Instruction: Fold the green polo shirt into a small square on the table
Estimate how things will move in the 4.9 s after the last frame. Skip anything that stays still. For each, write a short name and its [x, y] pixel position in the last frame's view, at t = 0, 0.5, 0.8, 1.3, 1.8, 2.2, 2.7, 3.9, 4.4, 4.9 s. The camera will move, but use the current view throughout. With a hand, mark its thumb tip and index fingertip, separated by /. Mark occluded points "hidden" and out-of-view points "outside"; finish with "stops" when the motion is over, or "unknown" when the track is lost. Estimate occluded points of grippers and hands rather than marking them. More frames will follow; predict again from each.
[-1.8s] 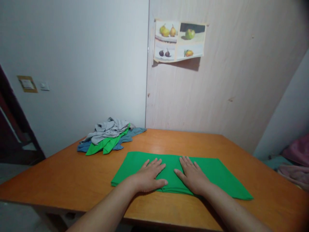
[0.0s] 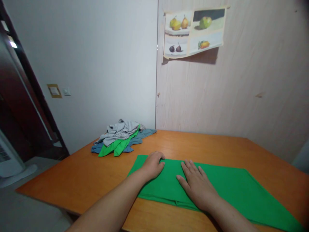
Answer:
green polo shirt: [203, 186] [203, 186] [203, 186] [203, 186] [203, 186] [203, 186] [203, 186] [203, 186] [212, 194] [215, 193]
left hand: [163, 164]/[165, 161] [163, 162]/[163, 163] [161, 156]/[161, 161] [150, 146]/[152, 151] [141, 146]/[139, 144] [155, 158]/[154, 158] [170, 172]/[163, 159] [154, 168]/[152, 160] [140, 168]/[132, 170] [141, 167]/[137, 169]

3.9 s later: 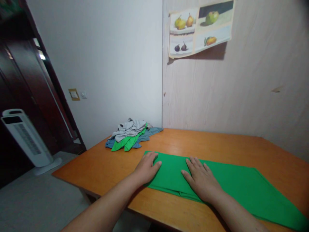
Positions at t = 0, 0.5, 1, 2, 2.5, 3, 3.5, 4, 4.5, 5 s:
green polo shirt: [209, 182] [209, 182] [207, 180] [205, 180] [199, 180] [203, 180] [220, 182] [223, 182] [219, 181] [220, 181]
left hand: [160, 162]/[158, 155] [148, 161]/[141, 163] [148, 161]/[145, 162] [149, 156]/[149, 154] [149, 156]/[150, 154] [163, 150]/[161, 148] [180, 155]/[179, 149] [188, 157]/[184, 153] [174, 151]/[173, 147] [178, 150]/[175, 153]

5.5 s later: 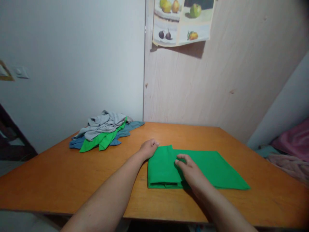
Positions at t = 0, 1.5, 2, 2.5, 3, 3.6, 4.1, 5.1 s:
left hand: [159, 144]/[155, 148] [158, 146]/[152, 151] [158, 146]/[153, 151] [159, 146]/[153, 150] [169, 151]/[171, 150] [174, 161]/[173, 153] [177, 164]/[173, 152] [179, 172]/[173, 151]
right hand: [176, 160]/[176, 156] [175, 170]/[172, 171] [178, 170]/[185, 180] [175, 174]/[181, 182] [174, 174]/[180, 182] [178, 171]/[182, 182] [182, 171]/[179, 174] [194, 177]/[187, 176]

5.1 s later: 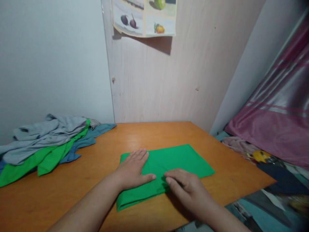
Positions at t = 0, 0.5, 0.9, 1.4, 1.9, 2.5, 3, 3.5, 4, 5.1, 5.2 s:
green polo shirt: [167, 169] [167, 170] [167, 169] [164, 170] [158, 171] [154, 173] [154, 174] [152, 174] [153, 174] stops
right hand: [170, 181]/[163, 180] [195, 156]/[200, 158] [194, 155]/[200, 157] [188, 153]/[182, 148] [168, 162]/[162, 148] [160, 156]/[159, 157] [159, 158]/[157, 151] unknown

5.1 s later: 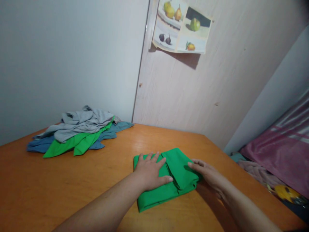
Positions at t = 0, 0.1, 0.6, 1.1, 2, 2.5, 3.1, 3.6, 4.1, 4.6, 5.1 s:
green polo shirt: [169, 175] [169, 176] [170, 175] [153, 177] [161, 171] [162, 170] [160, 169] [162, 169] [161, 169] [161, 171] [159, 172]
left hand: [174, 180]/[166, 159] [175, 180]/[166, 160] [172, 171]/[164, 160] [159, 158]/[157, 155] [152, 158]/[144, 160] [147, 151]/[144, 160] [146, 162]/[151, 156] [145, 157]/[148, 158] [144, 160]/[147, 159] [144, 157]/[147, 156] [144, 162]/[148, 160]
right hand: [188, 164]/[187, 166] [190, 165]/[187, 167] [188, 170]/[194, 159] [165, 191]/[166, 168] [186, 186]/[171, 173] [159, 183]/[158, 162] [165, 174]/[163, 163] [162, 185]/[157, 173] [161, 183]/[154, 169] [159, 187]/[153, 173] [160, 187]/[153, 173]

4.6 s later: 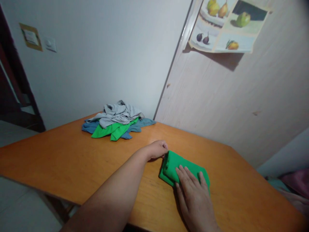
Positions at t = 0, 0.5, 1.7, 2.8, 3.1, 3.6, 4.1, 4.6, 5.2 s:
green polo shirt: [183, 171] [182, 172] [185, 175] [182, 173] [182, 174] [182, 175] [178, 174] stops
left hand: [166, 154]/[168, 154] [164, 159]/[169, 158] [179, 188]/[187, 171] [175, 184]/[186, 174] [174, 186]/[186, 175] [180, 192]/[190, 178] [157, 177]/[162, 171] [160, 171]/[162, 170] [156, 169]/[158, 171]
right hand: [180, 187]/[176, 172] [182, 187]/[177, 171] [213, 203]/[208, 203] [199, 199]/[195, 199] [208, 198]/[202, 197] [184, 153]/[181, 149] [177, 159]/[176, 154] [175, 160]/[177, 155] [168, 166]/[178, 155]

